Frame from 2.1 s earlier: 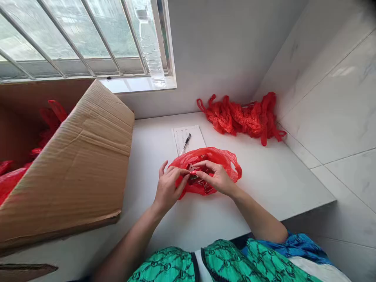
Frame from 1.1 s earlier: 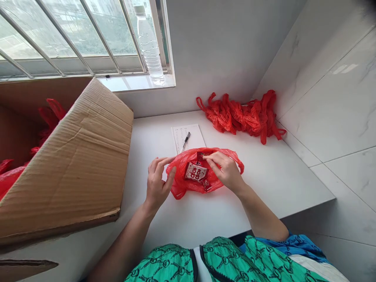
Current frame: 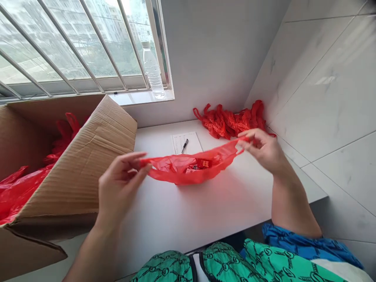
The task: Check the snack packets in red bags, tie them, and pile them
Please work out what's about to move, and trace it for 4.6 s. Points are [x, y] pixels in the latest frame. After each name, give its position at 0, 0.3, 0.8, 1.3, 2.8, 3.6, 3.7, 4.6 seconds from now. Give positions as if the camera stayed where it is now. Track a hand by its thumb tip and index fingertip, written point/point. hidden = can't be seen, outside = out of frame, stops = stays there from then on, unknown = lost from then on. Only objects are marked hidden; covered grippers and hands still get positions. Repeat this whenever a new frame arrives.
red plastic bag of snack packets: [193, 168] [185, 163] [191, 166] [188, 170] [190, 175] [186, 180] [186, 179] [188, 186]
left hand: [151, 166]/[144, 154] [135, 125]/[118, 109] [189, 149]/[178, 124] [175, 151]/[182, 145] [189, 177]/[186, 165] [186, 177]/[186, 165] [186, 177]/[186, 165] [183, 183]/[183, 181]
right hand: [239, 142]/[241, 144] [233, 109]/[225, 107] [189, 135]/[180, 139] [184, 151]/[185, 155] [188, 187]/[187, 156] [185, 185]/[184, 162] [185, 185]/[184, 162] [192, 182]/[185, 179]

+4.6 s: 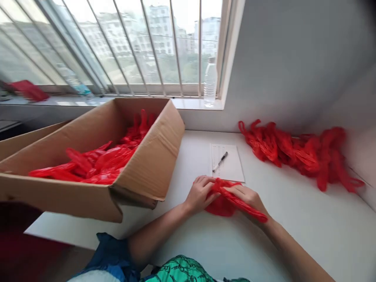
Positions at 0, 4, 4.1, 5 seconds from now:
red plastic bag of snack packets: hidden [343, 158] [326, 154] [223, 191]
right hand: [228, 196]/[221, 190] [374, 152]/[370, 152] [349, 149]/[344, 148] [237, 184]/[235, 177]

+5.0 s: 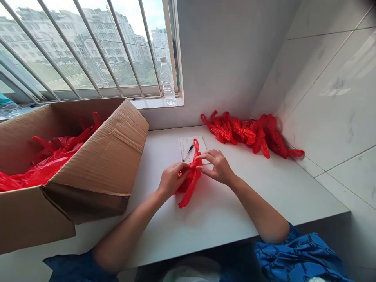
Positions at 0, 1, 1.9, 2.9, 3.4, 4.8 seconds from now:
red plastic bag of snack packets: [190, 175] [189, 172] [194, 174] [204, 180] [199, 178] [197, 173]
left hand: [189, 170]/[189, 171] [183, 169]/[186, 168] [181, 174]/[188, 172] [189, 189]/[191, 171] [183, 189]/[186, 168] [179, 168]/[187, 167]
right hand: [200, 166]/[198, 160] [198, 166]/[200, 168] [209, 198]/[201, 181] [241, 164]/[249, 140] [217, 183]/[212, 171] [202, 166]/[200, 163]

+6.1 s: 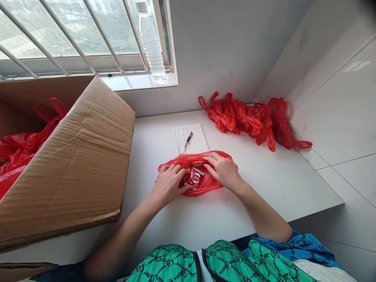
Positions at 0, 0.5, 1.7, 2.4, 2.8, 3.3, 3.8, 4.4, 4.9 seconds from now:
red plastic bag of snack packets: [199, 173] [197, 175] [197, 171] [196, 173] [200, 173] [198, 173] [193, 172] [186, 153] [181, 153]
left hand: [192, 184]/[188, 174] [185, 185]/[184, 177] [185, 173]/[186, 167] [180, 164]/[183, 154] [164, 186]/[160, 179] [168, 189]/[162, 191] [144, 167]/[140, 165] [152, 123]/[135, 99] [148, 123]/[136, 100]
right hand: [206, 164]/[202, 162] [203, 182]/[197, 176] [208, 163]/[205, 157] [208, 164]/[206, 159] [247, 160]/[247, 153] [232, 165]/[237, 165] [242, 152]/[241, 156] [237, 129]/[233, 117] [221, 133]/[208, 131]

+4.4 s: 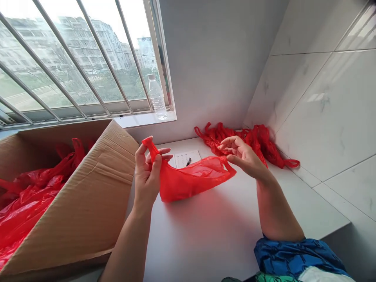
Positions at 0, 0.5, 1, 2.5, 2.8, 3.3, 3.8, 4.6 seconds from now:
red plastic bag of snack packets: [188, 179] [184, 179] [185, 198] [187, 197] [187, 199] [188, 203] [190, 204] [192, 204]
left hand: [162, 156]/[150, 139] [158, 156]/[151, 140] [173, 165]/[191, 162] [185, 172]/[190, 165] [161, 174]/[164, 168] [163, 196]/[163, 186] [188, 204]/[185, 188] [189, 205]/[186, 186]
right hand: [226, 156]/[223, 146] [214, 160]/[204, 158] [180, 185]/[174, 171] [199, 184]/[196, 182] [221, 209]/[215, 207] [216, 203]/[213, 175] [188, 215]/[185, 182] [187, 214]/[184, 186]

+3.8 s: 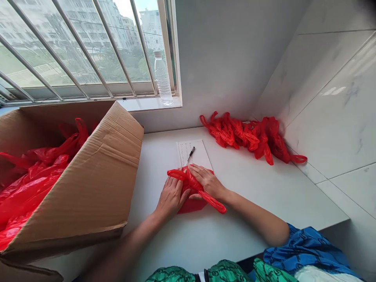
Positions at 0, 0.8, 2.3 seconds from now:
left hand: [189, 190]/[187, 175] [190, 191]/[188, 173] [188, 191]/[188, 185]
right hand: [189, 200]/[188, 169] [189, 199]/[187, 173] [190, 197]/[188, 181]

